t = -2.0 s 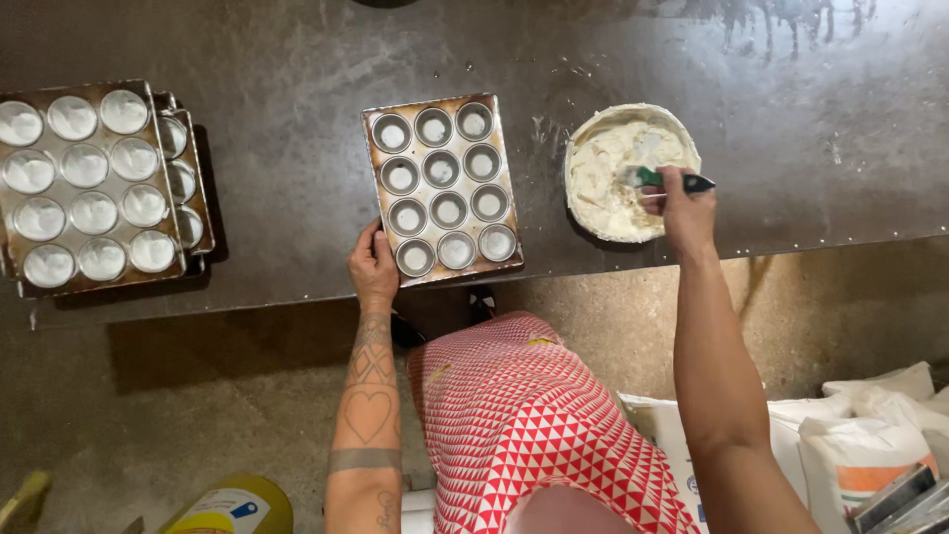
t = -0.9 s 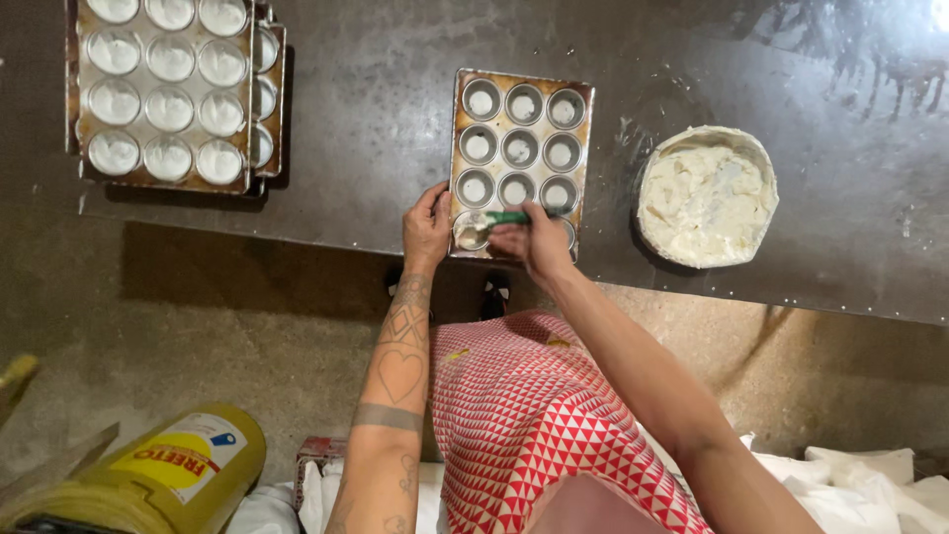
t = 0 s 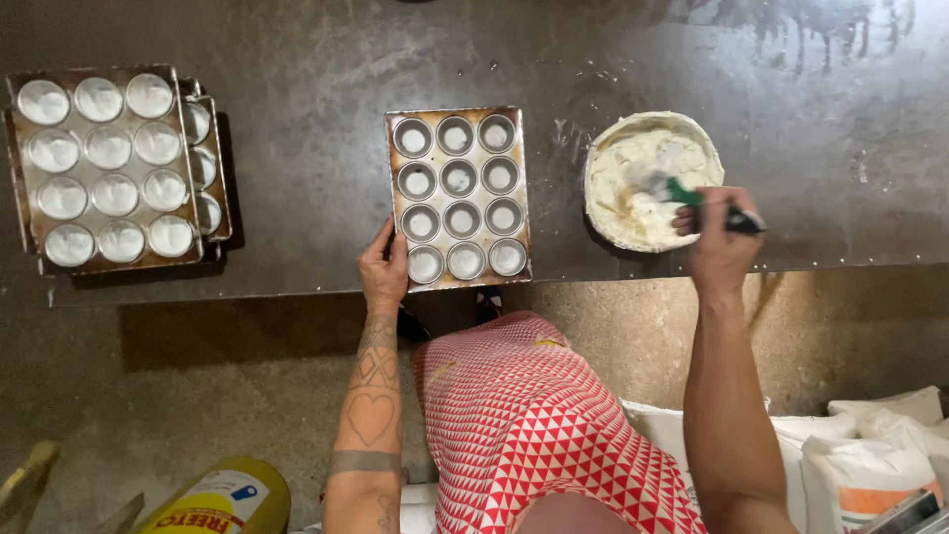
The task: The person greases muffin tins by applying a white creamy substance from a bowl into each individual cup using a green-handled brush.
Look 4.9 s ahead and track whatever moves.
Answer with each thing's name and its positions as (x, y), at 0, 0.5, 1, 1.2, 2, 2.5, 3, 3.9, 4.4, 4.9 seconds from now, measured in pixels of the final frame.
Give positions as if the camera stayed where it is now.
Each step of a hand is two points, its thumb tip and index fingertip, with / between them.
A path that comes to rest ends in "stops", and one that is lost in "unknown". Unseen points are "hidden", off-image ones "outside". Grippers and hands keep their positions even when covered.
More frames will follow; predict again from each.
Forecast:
green-handled brush: (688, 197) (502, 231) (601, 210) (738, 192) (505, 241) (483, 200) (737, 189) (444, 241) (446, 212) (725, 198)
right hand: (713, 190)/(699, 193) (502, 239)/(503, 228) (647, 214)/(614, 207) (776, 186)/(753, 187) (531, 268)/(508, 251) (484, 183)/(474, 202) (777, 179)/(750, 186) (471, 262)/(443, 253) (462, 192)/(446, 202) (756, 186)/(737, 193)

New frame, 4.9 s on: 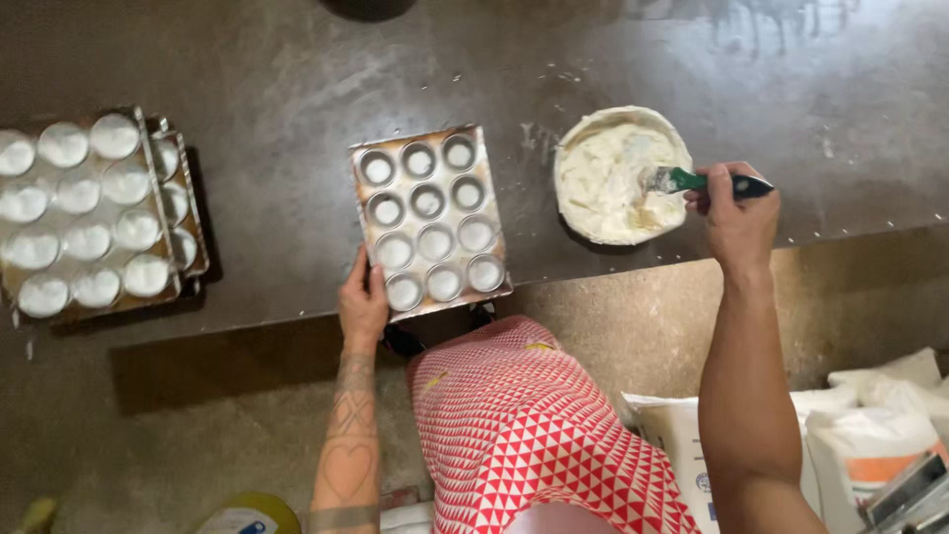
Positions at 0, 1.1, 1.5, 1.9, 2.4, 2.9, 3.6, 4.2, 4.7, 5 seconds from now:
green-handled brush: (690, 181) (463, 176) (547, 184) (640, 190) (477, 231) (435, 182) (667, 184) (539, 224) (396, 226) (414, 200)
left hand: (381, 263)/(366, 238) (364, 248)/(353, 228) (368, 248)/(358, 228) (373, 247)/(361, 228) (370, 250)/(358, 232) (370, 254)/(359, 235) (378, 250)/(365, 230) (370, 254)/(361, 236) (372, 257)/(363, 238) (376, 260)/(368, 239)
right hand: (718, 166)/(701, 175) (449, 173)/(462, 176) (589, 182)/(556, 178) (666, 172)/(652, 185) (500, 251)/(486, 236) (426, 161)/(444, 173) (688, 163)/(674, 175) (556, 246)/(549, 222) (406, 250)/(396, 244) (421, 174)/(415, 191)

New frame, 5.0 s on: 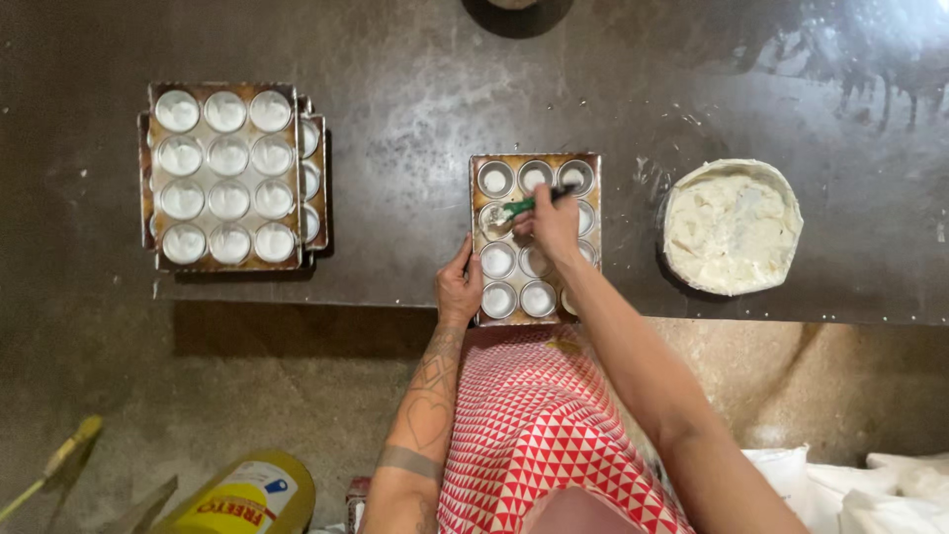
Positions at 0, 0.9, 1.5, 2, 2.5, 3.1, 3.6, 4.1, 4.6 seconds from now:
green-handled brush: (523, 205) (768, 242) (593, 209) (610, 191) (803, 247) (620, 233) (549, 166) (745, 262) (772, 234)
right hand: (539, 181)/(526, 196) (784, 241)/(772, 243) (618, 232)/(594, 214) (645, 181)/(619, 184) (821, 240)/(805, 242) (630, 253)/(623, 228) (536, 152)/(549, 170) (770, 254)/(750, 256) (799, 232)/(783, 236)

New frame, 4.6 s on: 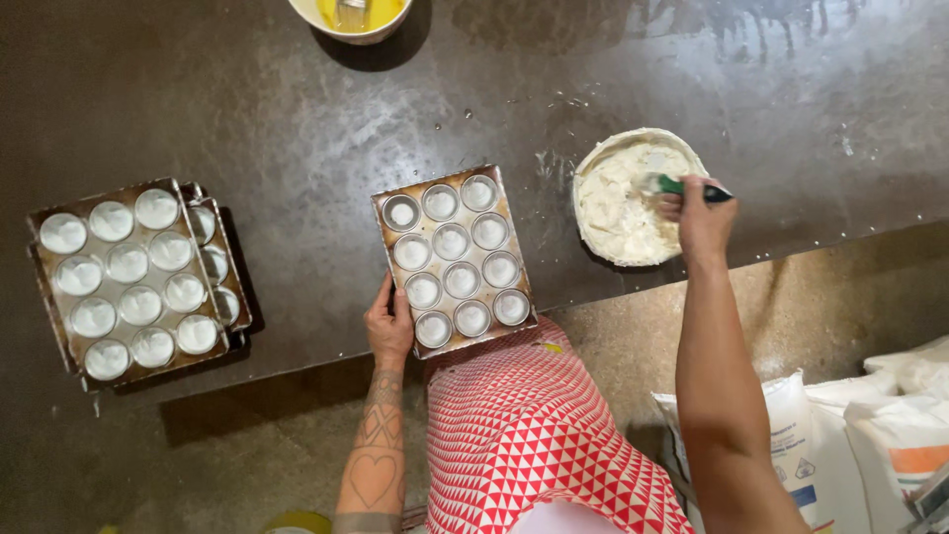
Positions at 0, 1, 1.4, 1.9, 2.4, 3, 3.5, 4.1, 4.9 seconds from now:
green-handled brush: (673, 185) (401, 181) (512, 241) (512, 266) (528, 254) (521, 252) (616, 218) (543, 244) (679, 209)
twelve-cup metal muffin tin: (455, 261) (430, 272) (436, 272) (437, 263) (446, 263) (430, 265) (129, 285) (61, 302) (82, 292)
left hand: (402, 290)/(390, 272) (400, 291)/(388, 272) (399, 287)/(386, 268) (410, 328)/(405, 318) (427, 329)/(418, 321) (414, 321)/(407, 303) (269, 359)/(235, 332) (195, 307)/(165, 317) (393, 273)/(377, 262)
right hand: (696, 178)/(685, 184) (387, 171)/(409, 184) (555, 235)/(529, 231) (543, 260)/(523, 258) (566, 245)/(543, 243) (562, 253)/(535, 247) (673, 230)/(632, 213) (596, 247)/(563, 237) (701, 203)/(683, 202)

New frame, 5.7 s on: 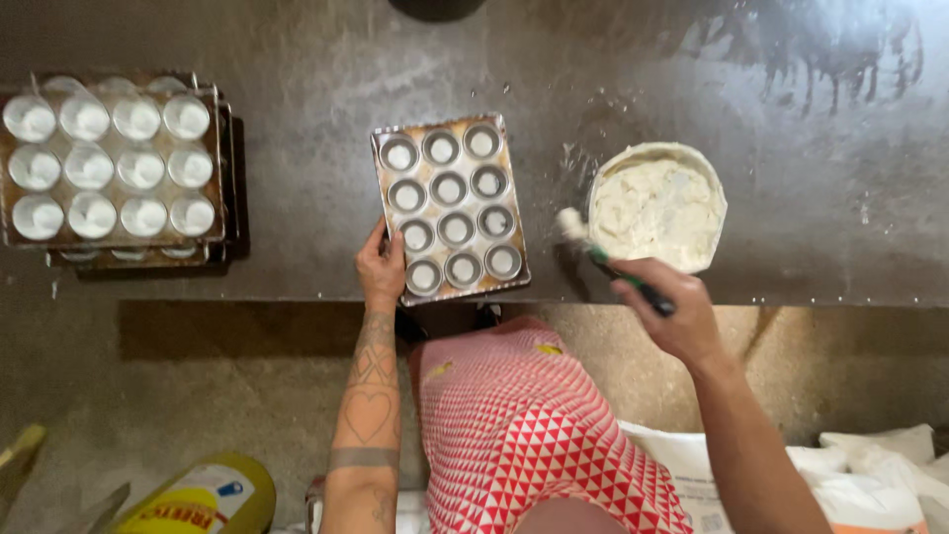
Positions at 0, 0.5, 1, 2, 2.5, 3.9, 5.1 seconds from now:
green-handled brush: (612, 268) (500, 274) (627, 269) (491, 285) (497, 256) (427, 278) (691, 220)
right hand: (633, 275)/(633, 256) (500, 283)/(502, 273) (656, 276)/(638, 263) (524, 315)/(498, 304) (522, 240)/(499, 248) (445, 296)/(438, 290) (712, 210)/(697, 216)

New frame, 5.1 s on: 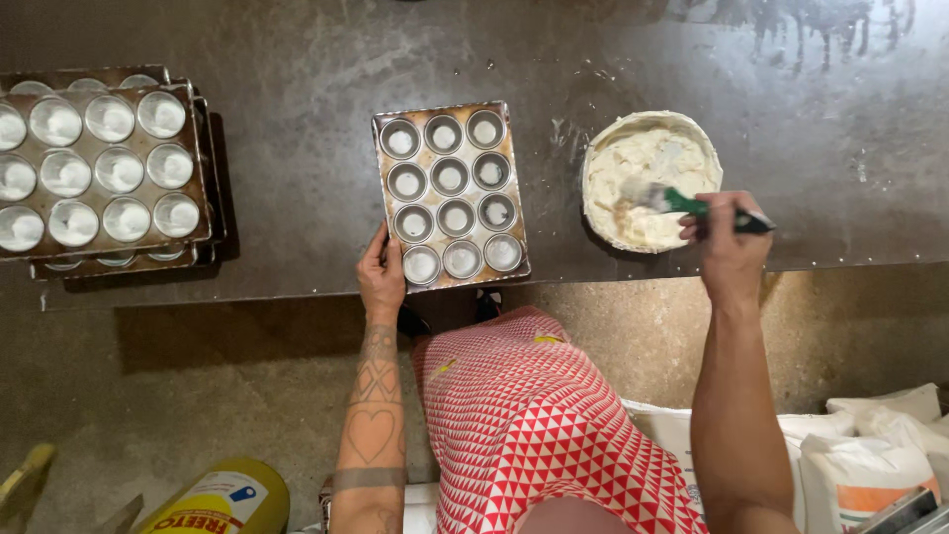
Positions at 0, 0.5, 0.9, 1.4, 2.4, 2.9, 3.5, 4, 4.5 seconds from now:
green-handled brush: (691, 205) (502, 233) (556, 210) (719, 223) (436, 242) (606, 229) (687, 224) (414, 259) (438, 223)
twelve-cup metal muffin tin: (452, 196) (450, 199) (450, 196) (451, 209) (431, 208) (459, 208) (443, 214) stops
left hand: (395, 240)/(387, 223) (391, 241)/(383, 222) (405, 246)/(389, 220) (360, 260)/(355, 254) (400, 303)/(388, 277) (404, 284)/(392, 260) (378, 248)/(374, 232) (370, 246)/(368, 225) (379, 251)/(377, 228)
right hand: (712, 194)/(697, 200) (512, 249)/(504, 238) (591, 210)/(566, 208) (748, 220)/(727, 213) (441, 255)/(440, 244) (649, 232)/(621, 222) (711, 213)/(691, 220) (447, 276)/(416, 266) (455, 202)/(435, 216)

